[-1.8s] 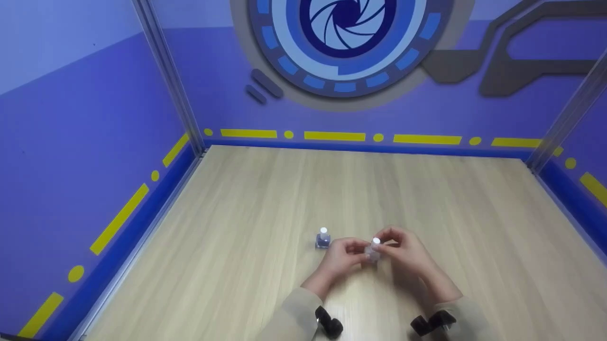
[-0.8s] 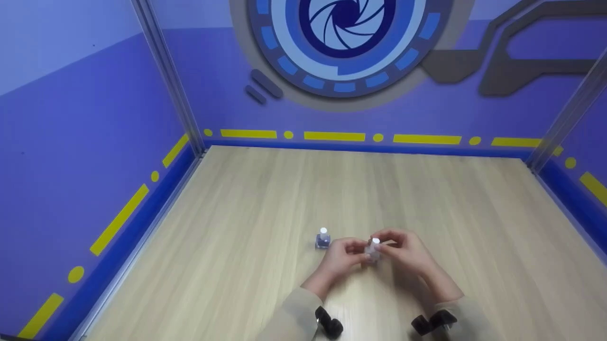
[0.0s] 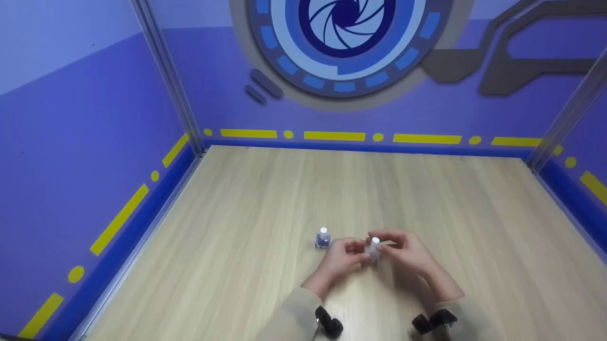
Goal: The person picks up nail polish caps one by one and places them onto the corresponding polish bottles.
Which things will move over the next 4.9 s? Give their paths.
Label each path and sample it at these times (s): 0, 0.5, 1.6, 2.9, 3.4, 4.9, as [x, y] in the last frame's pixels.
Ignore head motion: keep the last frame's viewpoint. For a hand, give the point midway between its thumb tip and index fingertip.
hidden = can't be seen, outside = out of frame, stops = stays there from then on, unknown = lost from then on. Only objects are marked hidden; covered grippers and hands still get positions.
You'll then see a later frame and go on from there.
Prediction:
left hand: [373, 254] [373, 254] [372, 254] [369, 246] [368, 246] [364, 241]
right hand: [376, 243] [377, 245] [376, 244] [379, 236] [382, 237] [385, 229]

